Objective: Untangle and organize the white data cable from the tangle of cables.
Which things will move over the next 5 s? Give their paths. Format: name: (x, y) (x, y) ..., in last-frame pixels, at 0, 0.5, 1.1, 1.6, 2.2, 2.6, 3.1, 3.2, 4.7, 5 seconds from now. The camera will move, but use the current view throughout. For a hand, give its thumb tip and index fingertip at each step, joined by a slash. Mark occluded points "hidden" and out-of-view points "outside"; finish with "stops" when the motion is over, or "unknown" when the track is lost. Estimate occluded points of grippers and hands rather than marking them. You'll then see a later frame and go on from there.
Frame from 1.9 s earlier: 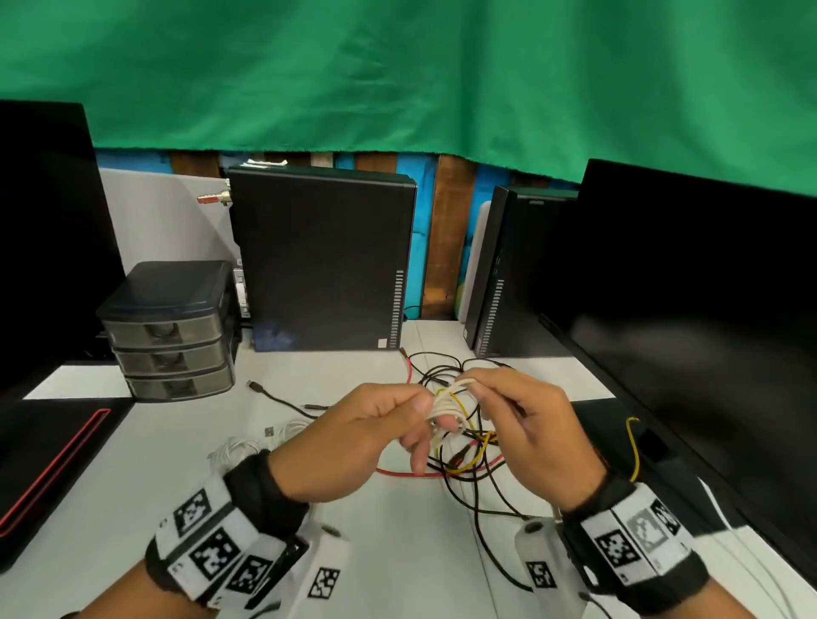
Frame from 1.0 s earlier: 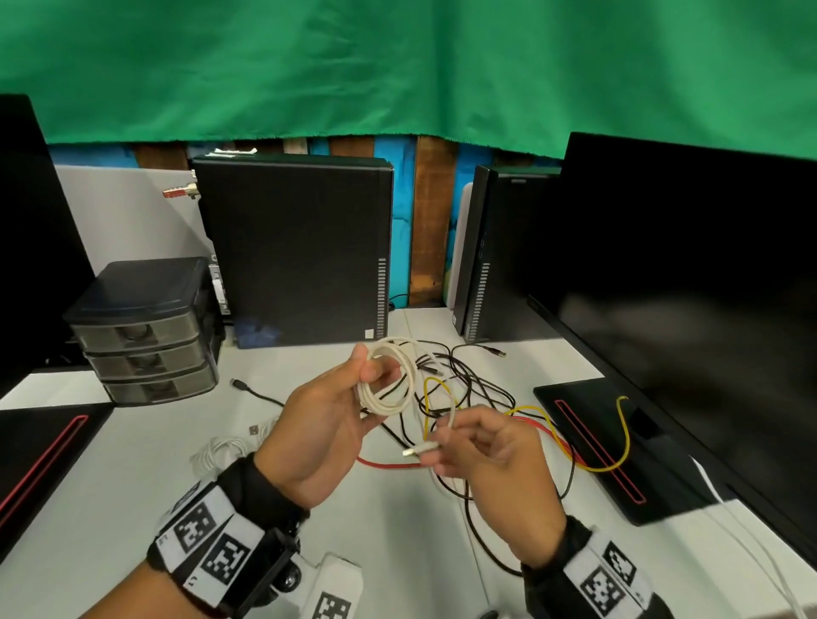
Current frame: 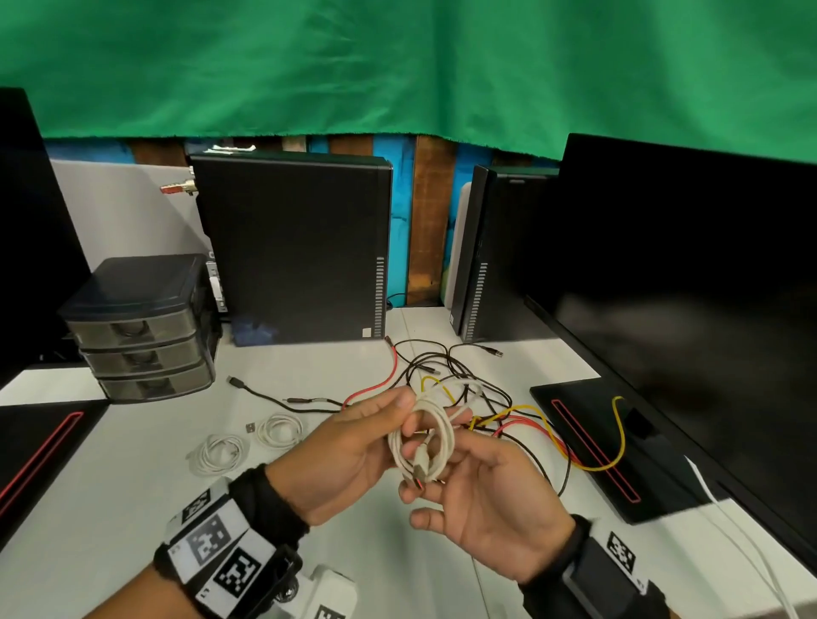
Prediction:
white USB data cable: (424, 440) (409, 415) (418, 414) (426, 449) (443, 469) (461, 459) (439, 426) (427, 428) (381, 441) (335, 420)
left hand: (416, 387)/(411, 432) (392, 374)/(397, 412) (402, 371)/(424, 399) (429, 428)/(447, 448) (441, 413)/(465, 459) (451, 409)/(469, 479) (427, 393)/(434, 424) (417, 388)/(422, 423) (393, 403)/(408, 410) (349, 386)/(361, 372)
right hand: (426, 439)/(398, 446) (442, 431)/(460, 390) (442, 418)/(416, 406) (413, 463)/(412, 381) (450, 417)/(455, 426) (474, 404)/(474, 421) (430, 423)/(473, 354) (439, 421)/(465, 349) (397, 428)/(402, 415) (373, 391)/(364, 387)

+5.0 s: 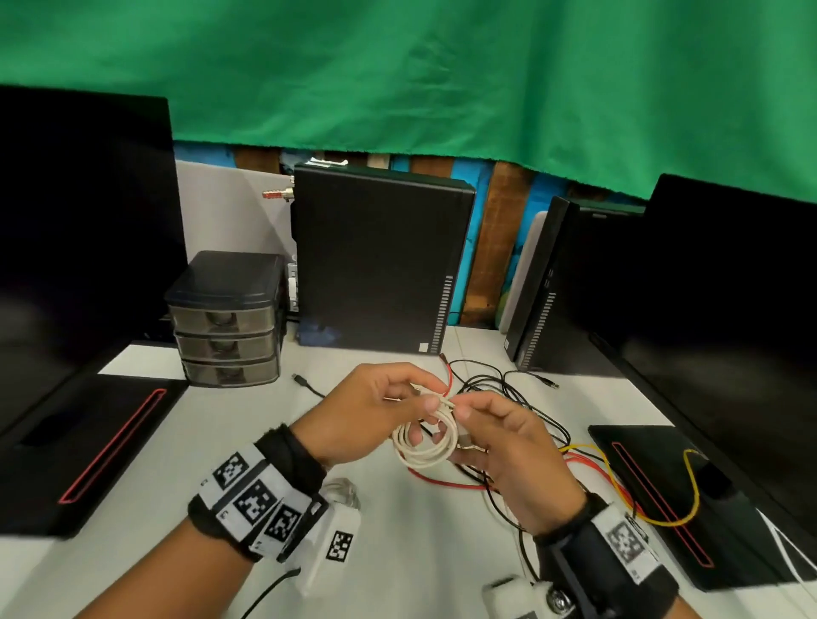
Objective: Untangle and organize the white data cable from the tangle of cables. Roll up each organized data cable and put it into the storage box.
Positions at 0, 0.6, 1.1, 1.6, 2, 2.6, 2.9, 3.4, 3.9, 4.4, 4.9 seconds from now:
white USB data cable: (425, 434) (423, 428) (413, 429) (332, 449) (252, 512) (262, 508) stops
yellow data cable: (592, 457) (592, 457) (592, 457) (592, 457) (592, 457) (592, 457) (544, 458) (563, 457) (541, 410) (560, 343) (576, 342)
left hand: (436, 402)/(447, 390) (427, 413)/(437, 393) (428, 414)/(430, 397) (282, 281)/(290, 274) (260, 274)/(270, 268) (428, 383)/(434, 385) (497, 447)/(499, 451) (533, 482)/(517, 485) (539, 413)/(537, 425) (575, 327)/(585, 336) (497, 355)/(491, 339)
right hand: (459, 410)/(446, 405) (466, 410)/(452, 404) (423, 427)/(444, 419) (349, 440)/(360, 434) (282, 463)/(280, 460) (499, 406)/(499, 417) (584, 442)/(580, 453) (616, 426)/(615, 441) (552, 432)/(546, 454) (525, 400)/(526, 385) (608, 353)/(600, 367)

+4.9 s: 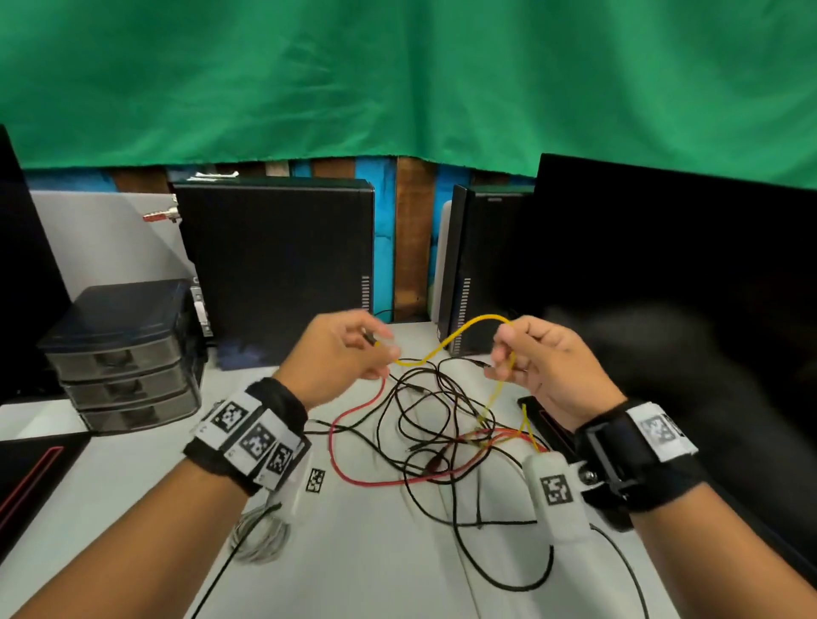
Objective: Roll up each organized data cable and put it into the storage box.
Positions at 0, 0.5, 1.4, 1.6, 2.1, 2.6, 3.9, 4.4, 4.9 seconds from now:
yellow data cable: (470, 324) (398, 294) (404, 348) (382, 374) (392, 446) (329, 428) (352, 401) hidden (372, 451)
left hand: (397, 349)/(393, 335) (207, 280)/(225, 303) (353, 320)/(349, 357) (298, 312)/(307, 344) (396, 399)/(420, 440) (360, 375)/(402, 397) (337, 351)/(379, 351) (399, 421)/(434, 457) (373, 393)/(399, 413)
right hand: (500, 331)/(494, 344) (562, 297)/(572, 319) (416, 367)/(401, 363) (442, 399)/(428, 387) (426, 425)/(409, 446) (419, 444)/(406, 453) (408, 456)/(390, 465) (458, 402)/(440, 401) (385, 498)/(368, 511)

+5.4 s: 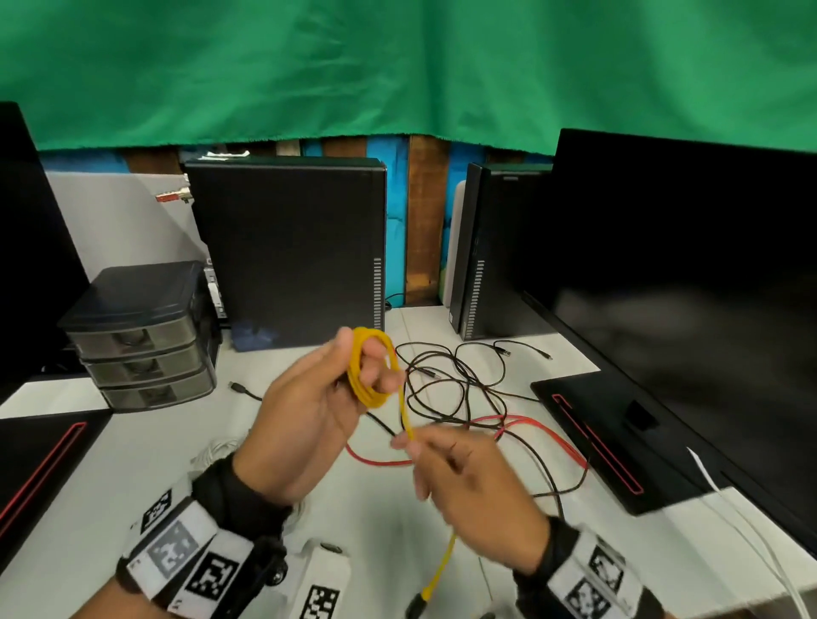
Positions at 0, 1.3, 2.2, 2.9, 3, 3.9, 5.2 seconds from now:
yellow data cable: (374, 369) (439, 435) (410, 415) (355, 370) (388, 390) (352, 382) (325, 466)
left hand: (350, 330)/(387, 357) (416, 389)/(413, 437) (393, 370)/(390, 422) (335, 336)/(338, 378) (378, 359)/(371, 399) (343, 373)/(324, 405) (345, 418)/(352, 426)
right hand: (412, 445)/(389, 453) (434, 413)/(431, 416) (433, 421)/(400, 428) (396, 443)/(401, 460) (404, 420)/(411, 463) (387, 380)/(389, 380) (450, 445)/(446, 454)

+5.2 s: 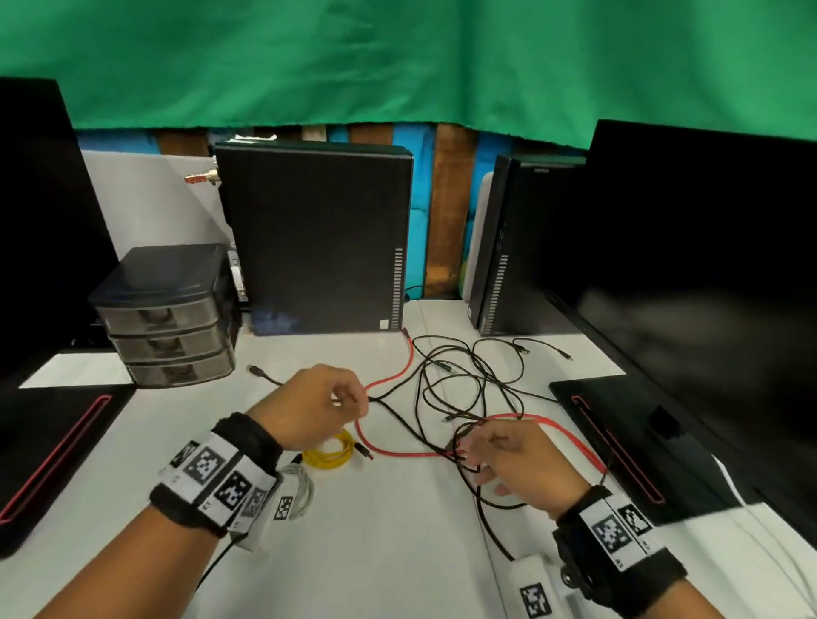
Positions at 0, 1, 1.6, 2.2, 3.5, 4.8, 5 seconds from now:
red data cable: (421, 453) (493, 369) (565, 239) (538, 264) (422, 447) (400, 332) (362, 363)
left hand: (361, 407)/(368, 414) (487, 356)/(479, 365) (463, 252)/(455, 267) (448, 313)/(440, 347) (369, 351)/(384, 384) (370, 300)/(419, 312) (340, 304)/(378, 307)
right hand: (466, 440)/(462, 449) (481, 383)/(482, 353) (641, 245)/(632, 254) (544, 263)/(531, 258) (437, 459)/(435, 472) (451, 351)/(437, 351) (402, 417)/(391, 422)

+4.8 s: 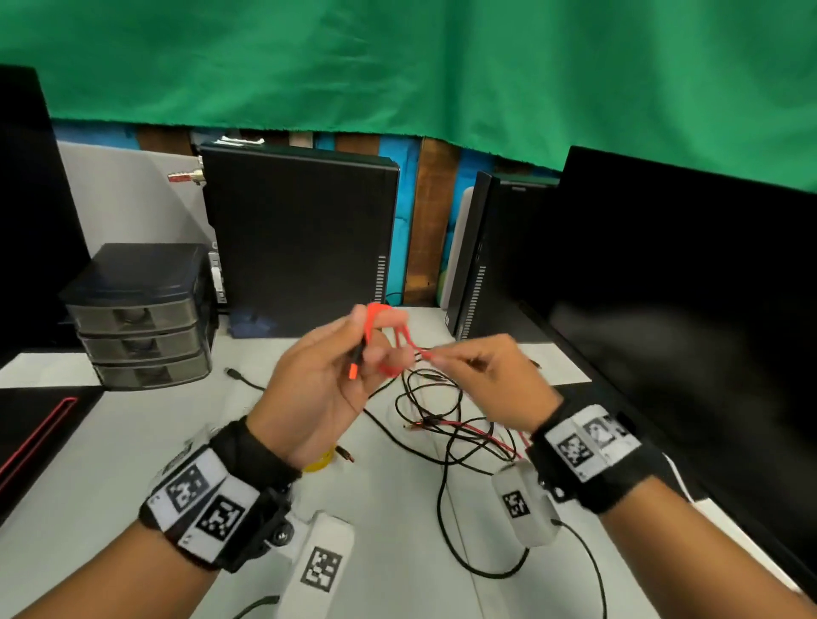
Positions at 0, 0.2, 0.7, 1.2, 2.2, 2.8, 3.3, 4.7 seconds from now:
red data cable: (393, 338) (357, 367) (388, 329) (346, 343) (358, 339) (433, 424) (421, 422) (398, 390)
left hand: (363, 307)/(408, 319) (331, 309)/(367, 313) (363, 316)/(401, 355) (331, 307)/(366, 326) (334, 304)/(377, 314) (426, 380)/(439, 428) (417, 366)/(406, 417) (393, 357)/(400, 387)
right hand: (434, 357)/(421, 357) (388, 419)/(376, 425) (457, 281)/(450, 285) (388, 430)/(369, 433) (379, 478)/(364, 478) (463, 394)/(435, 413) (458, 399)/(444, 395) (417, 426)/(422, 403)

